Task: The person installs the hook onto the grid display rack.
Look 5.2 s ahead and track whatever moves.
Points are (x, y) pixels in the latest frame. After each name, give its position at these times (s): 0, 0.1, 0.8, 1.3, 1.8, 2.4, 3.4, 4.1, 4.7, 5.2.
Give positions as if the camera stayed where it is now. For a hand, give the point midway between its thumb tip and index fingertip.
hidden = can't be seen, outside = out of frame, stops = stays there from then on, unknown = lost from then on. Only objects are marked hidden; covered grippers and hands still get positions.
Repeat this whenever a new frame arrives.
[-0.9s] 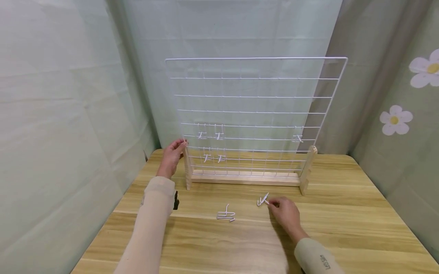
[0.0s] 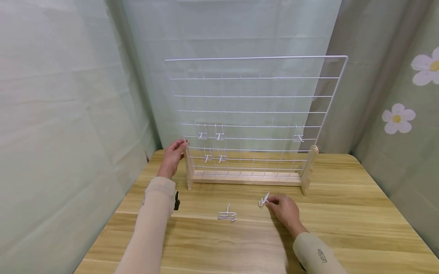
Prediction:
white wire hook: (264, 200) (264, 200) (265, 198) (270, 193) (272, 192) (278, 187) (282, 161) (284, 139) (285, 131) (281, 134)
right hand: (260, 204) (260, 204) (260, 200) (264, 197) (268, 195) (271, 190) (275, 164) (277, 140) (279, 133) (276, 136)

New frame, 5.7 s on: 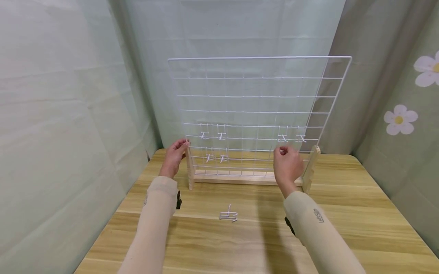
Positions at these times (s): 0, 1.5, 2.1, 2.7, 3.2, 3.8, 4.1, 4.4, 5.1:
right hand: (273, 149) (247, 181) (235, 200) (227, 214) (224, 217) (222, 220) (222, 220) (223, 218) (226, 211)

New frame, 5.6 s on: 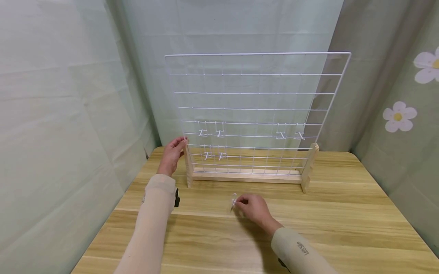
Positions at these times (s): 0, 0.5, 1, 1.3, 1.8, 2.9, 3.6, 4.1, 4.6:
white wire hook: (234, 202) (240, 197) (249, 190) (255, 186) (264, 182) (287, 166) (297, 152) (293, 154) (288, 157)
right hand: (228, 205) (235, 201) (243, 193) (248, 189) (256, 185) (281, 168) (290, 153) (286, 156) (280, 168)

